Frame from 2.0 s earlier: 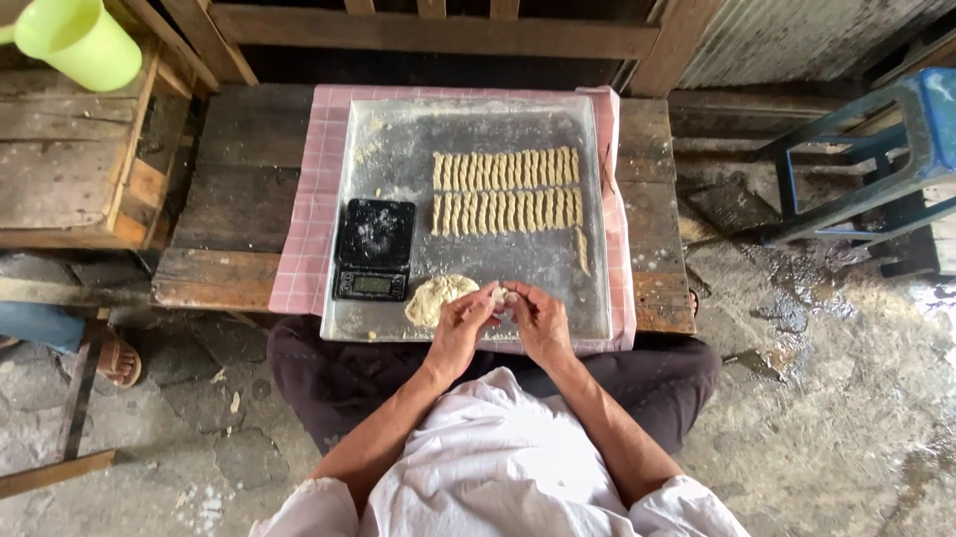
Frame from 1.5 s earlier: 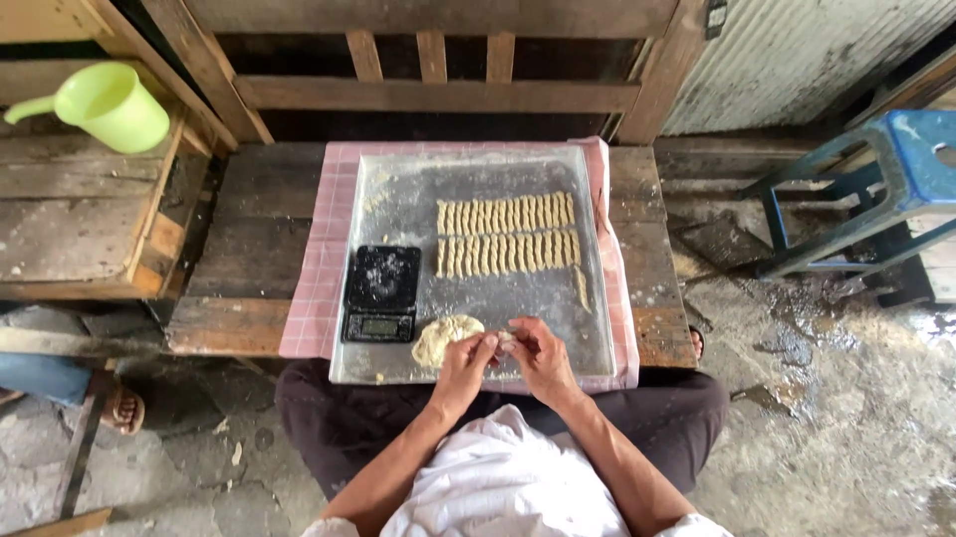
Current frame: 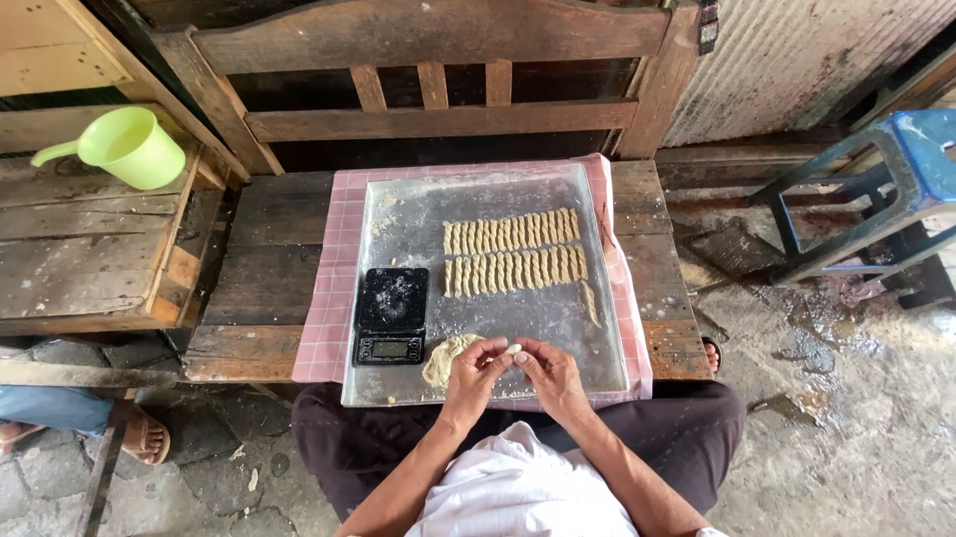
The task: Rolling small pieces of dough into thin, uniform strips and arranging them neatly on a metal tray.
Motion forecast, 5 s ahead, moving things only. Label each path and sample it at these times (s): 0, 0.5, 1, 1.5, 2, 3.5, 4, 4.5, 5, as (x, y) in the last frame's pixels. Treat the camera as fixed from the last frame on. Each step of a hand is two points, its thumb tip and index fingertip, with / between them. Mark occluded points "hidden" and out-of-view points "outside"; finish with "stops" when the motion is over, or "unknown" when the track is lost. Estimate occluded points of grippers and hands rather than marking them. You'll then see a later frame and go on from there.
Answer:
left hand: (512, 358)/(510, 347) (515, 364)/(516, 360) (506, 360)/(512, 354) (506, 360)/(511, 354) (503, 356)/(508, 359) (504, 356)/(514, 371) (502, 356)/(507, 364) stops

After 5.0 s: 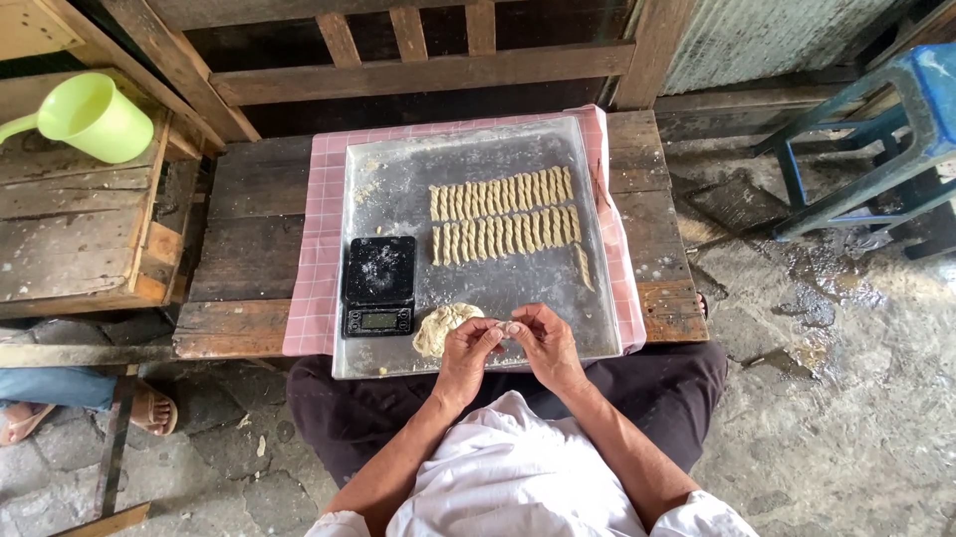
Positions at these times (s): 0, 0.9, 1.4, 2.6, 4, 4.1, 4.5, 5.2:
left hand: (501, 329)/(502, 325) (499, 329)/(508, 344) (492, 324)/(497, 339) (498, 327)/(504, 322) (490, 322)/(492, 315) stops

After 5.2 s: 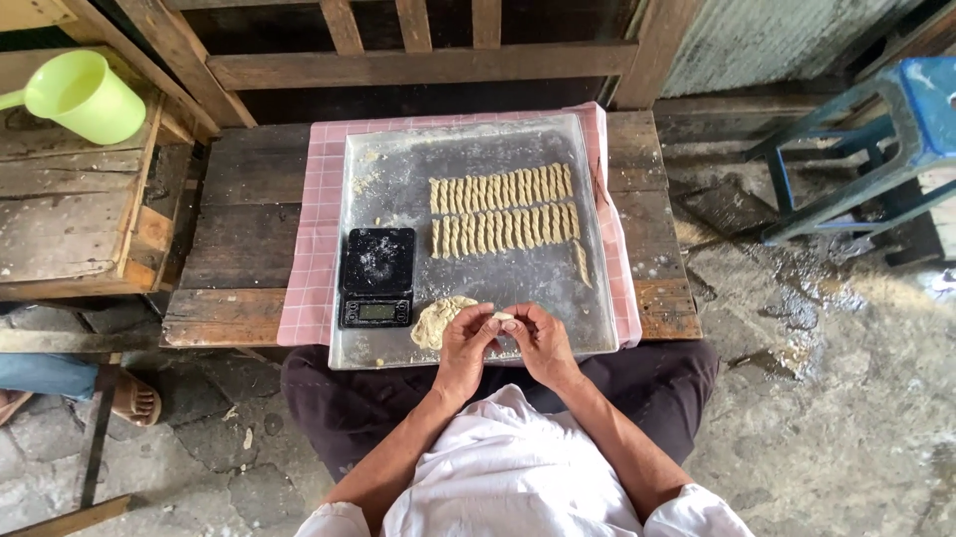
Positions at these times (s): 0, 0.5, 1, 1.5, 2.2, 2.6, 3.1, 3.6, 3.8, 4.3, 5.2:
left hand: (498, 319)/(499, 313) (492, 312)/(502, 311) (498, 319)/(502, 318) (497, 318)/(502, 312) (513, 325)/(507, 317) (513, 329)/(511, 320) (500, 319)/(504, 324) (499, 347)/(500, 338) (502, 361)/(503, 345) stops
right hand: (507, 319)/(504, 316) (498, 327)/(504, 316) (502, 324)/(501, 316) (505, 321)/(500, 310) (516, 319)/(510, 310) (515, 321)/(517, 313) (511, 319)/(509, 329) (533, 315)/(522, 303) (538, 309)/(515, 285) (518, 308)/(518, 280) (520, 303)/(535, 268)

